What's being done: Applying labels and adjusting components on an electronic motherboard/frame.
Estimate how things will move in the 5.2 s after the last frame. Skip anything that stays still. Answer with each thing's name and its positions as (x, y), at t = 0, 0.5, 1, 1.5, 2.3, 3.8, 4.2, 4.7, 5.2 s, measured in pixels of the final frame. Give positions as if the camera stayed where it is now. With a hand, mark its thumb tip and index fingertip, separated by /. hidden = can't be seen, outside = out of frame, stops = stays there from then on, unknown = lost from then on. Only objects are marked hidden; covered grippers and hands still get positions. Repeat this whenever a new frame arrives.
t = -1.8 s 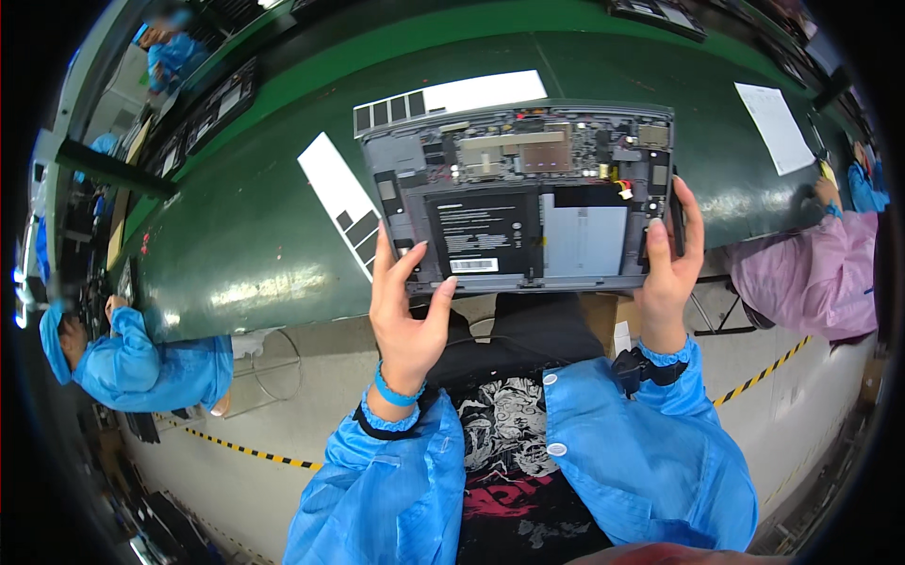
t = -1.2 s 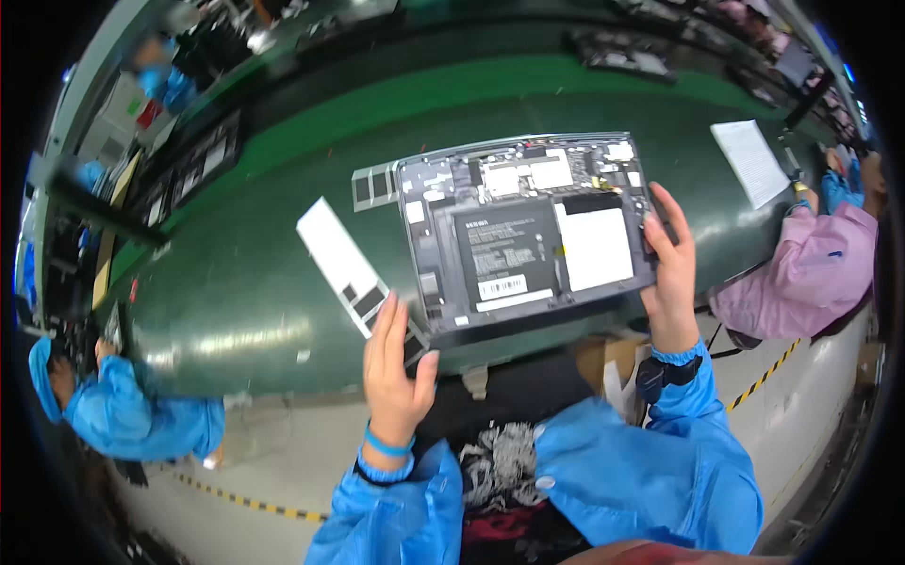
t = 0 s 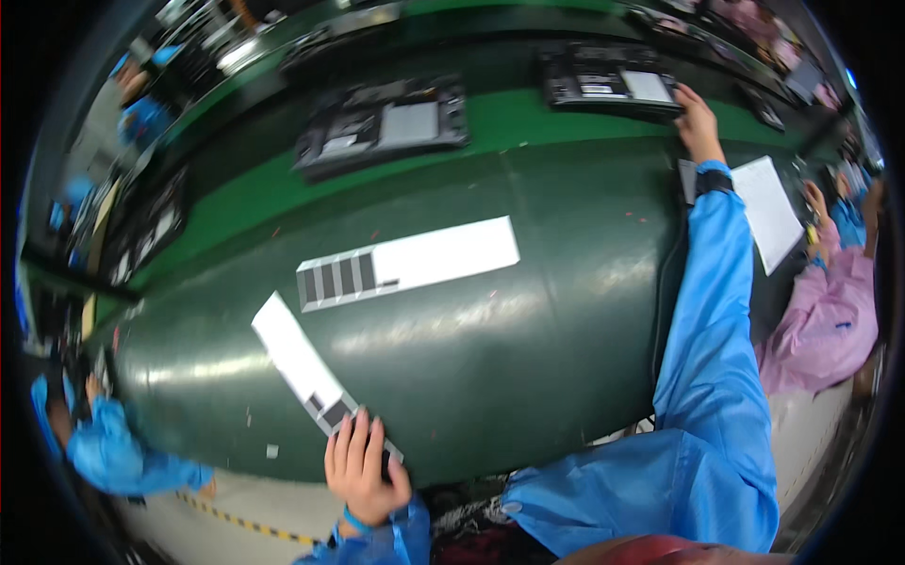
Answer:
open laptop chassis with battery: (608, 78) (576, 218) (480, 378) stops
black tweezers: hidden hidden (668, 340) (442, 238) (449, 231) (505, 228) (541, 264) (545, 283) (541, 285)
small black sticker: (387, 282) (387, 282) (387, 282) (387, 282) (387, 282) (439, 275) (472, 310) stops
left hand: (392, 461)/(378, 423) (430, 459)/(387, 408) (414, 424)/(363, 367) (397, 259)/(393, 231) (394, 275)/(387, 242) (376, 253)/(368, 249) (466, 297)/(453, 306) (470, 306)/(457, 311) (472, 300)/(455, 313)
right hand: (677, 93)/(676, 83) (696, 257)/(692, 229) (627, 349)/(636, 314) (425, 221)/(431, 237) (435, 221)/(437, 217) (505, 210)/(500, 207) (547, 245)/(536, 243) (537, 272)/(531, 264) (534, 276)/(530, 269)

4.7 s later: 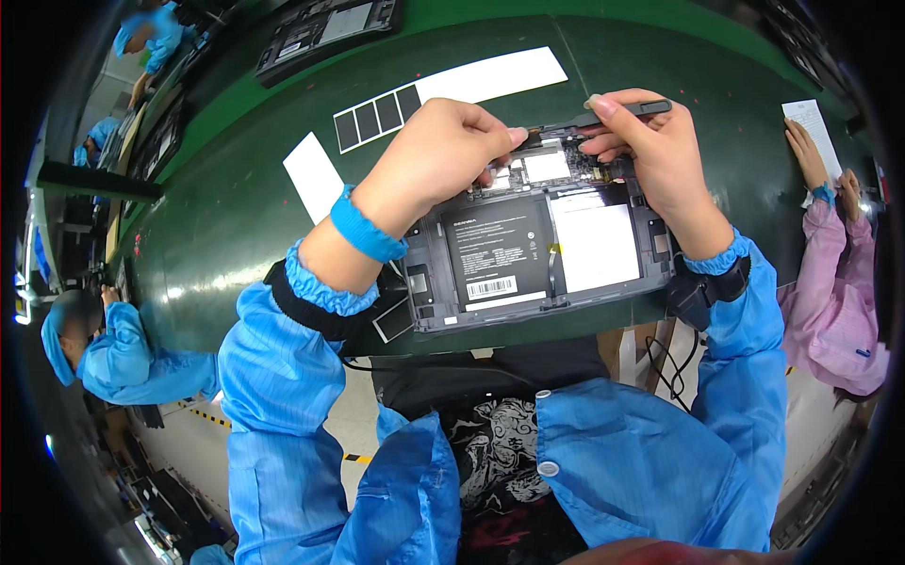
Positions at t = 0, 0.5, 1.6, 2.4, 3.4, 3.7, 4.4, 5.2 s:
black tweezers: (605, 117) (601, 120) (598, 125) (604, 126) (372, 219) (373, 225) (569, 125) (543, 138)
small black sticker: (322, 280) (322, 280) (322, 280) (322, 280) (322, 280) (330, 281) (479, 166) (453, 171)
left hand: (522, 138)/(506, 150) (524, 136)/(504, 153) (528, 139)/(495, 153) (535, 140)/(484, 151) (389, 291)/(341, 254) (391, 292)/(344, 254) (437, 281)/(424, 223) (505, 283)/(486, 209)
right hand: (597, 103)/(589, 104) (594, 108)/(589, 110) (585, 119)/(584, 118) (586, 120)/(584, 122) (368, 218)/(375, 200) (368, 227)/(378, 213) (561, 111)/(553, 108) (533, 128)/(530, 126)

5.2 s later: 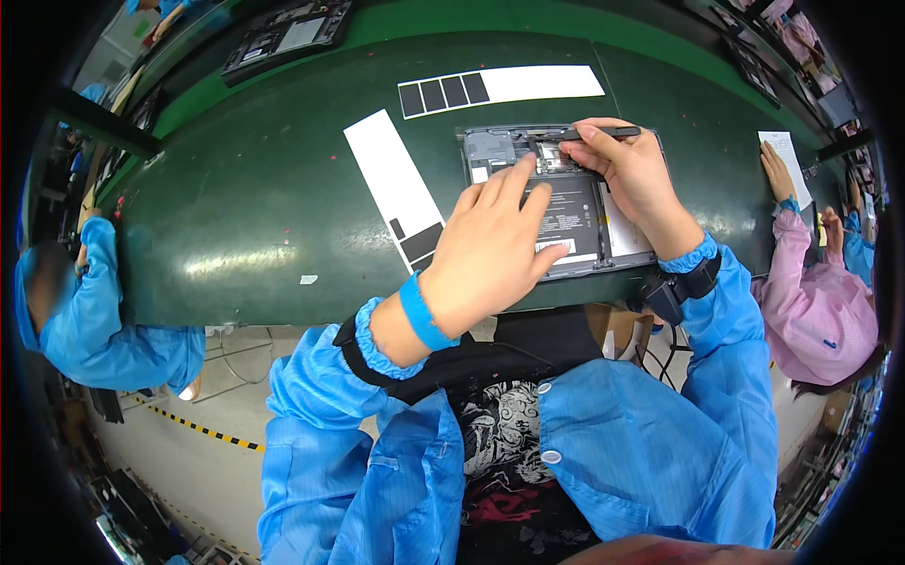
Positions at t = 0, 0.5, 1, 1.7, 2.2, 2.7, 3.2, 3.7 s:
black tweezers: (591, 134) (590, 133) (550, 140) (466, 163) (673, 137) (668, 152) stops
small black sticker: (397, 227) (397, 227) (401, 221) (407, 211) (634, 140) (637, 155) stops
left hand: (558, 248)/(548, 183) (567, 238)/(556, 172) (459, 223)/(417, 173) (444, 244)/(399, 184) (620, 220)/(618, 168) (629, 251)/(648, 201) (628, 249)/(648, 202) (641, 244)/(649, 193)
right hand: (586, 125)/(576, 125) (588, 123)/(579, 124) (541, 136)/(535, 132) (453, 158)/(446, 156) (676, 130)/(663, 124) (667, 144)/(655, 139) stops

